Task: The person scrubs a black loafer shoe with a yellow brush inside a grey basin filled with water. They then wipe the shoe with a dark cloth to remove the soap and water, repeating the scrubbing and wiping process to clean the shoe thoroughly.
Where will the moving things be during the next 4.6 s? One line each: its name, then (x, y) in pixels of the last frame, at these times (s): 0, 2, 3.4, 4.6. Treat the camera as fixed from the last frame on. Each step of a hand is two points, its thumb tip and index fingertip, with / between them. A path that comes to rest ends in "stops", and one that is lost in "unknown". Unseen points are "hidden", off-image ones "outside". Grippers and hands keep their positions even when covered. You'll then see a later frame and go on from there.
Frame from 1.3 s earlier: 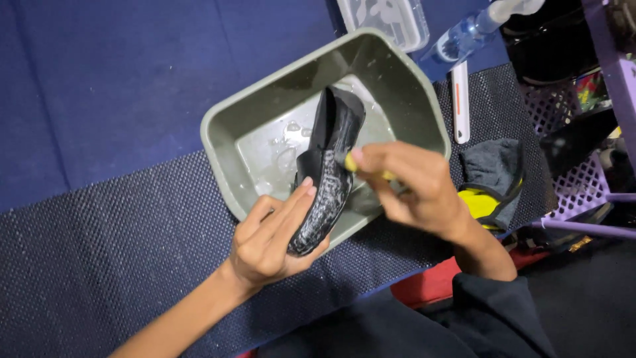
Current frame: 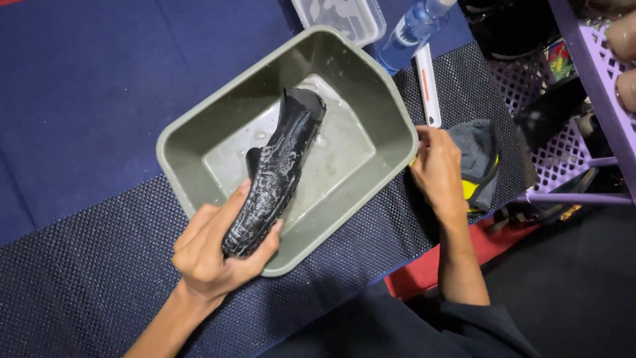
black loafer shoe: (277, 171) (281, 182) (278, 186) (294, 198)
yellow brush: (413, 162) (412, 182) (414, 132) (331, 186)
blue spray bottle: (412, 30) hidden (393, 32) (393, 32)
grey plastic basin: (288, 149) (288, 149) (282, 152) (302, 184)
left hand: (275, 215)/(239, 191) (273, 236)/(247, 211) (272, 238)/(245, 214) (289, 250)/(258, 227)

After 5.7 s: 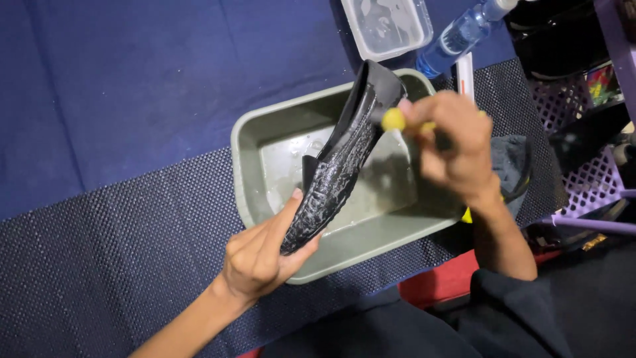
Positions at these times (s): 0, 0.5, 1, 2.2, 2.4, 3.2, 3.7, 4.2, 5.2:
yellow brush: (417, 123) (415, 138) (406, 131) (404, 112) (398, 125) (415, 115) (418, 126) (423, 110) (465, 68)
right hand: (412, 147)/(407, 141) (396, 158)/(400, 161) (398, 165)/(392, 169) (382, 133)/(392, 131) (373, 149)/(386, 153) (406, 124)/(402, 125) (417, 122)/(412, 125) (415, 117)/(415, 131) (427, 83)/(438, 82)

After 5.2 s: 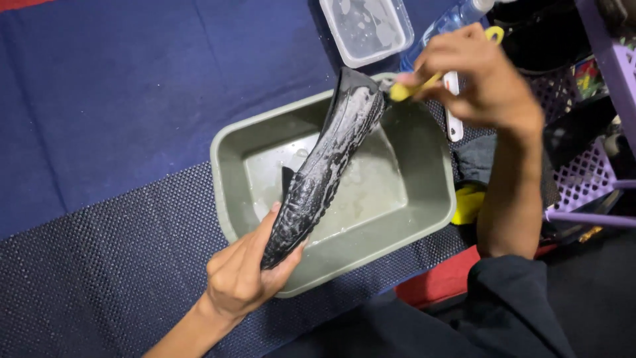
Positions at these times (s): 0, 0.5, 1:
yellow brush: (432, 76) (416, 72) (403, 74)
right hand: (404, 87)/(415, 85) (393, 90)/(399, 99) (377, 82)/(390, 83)

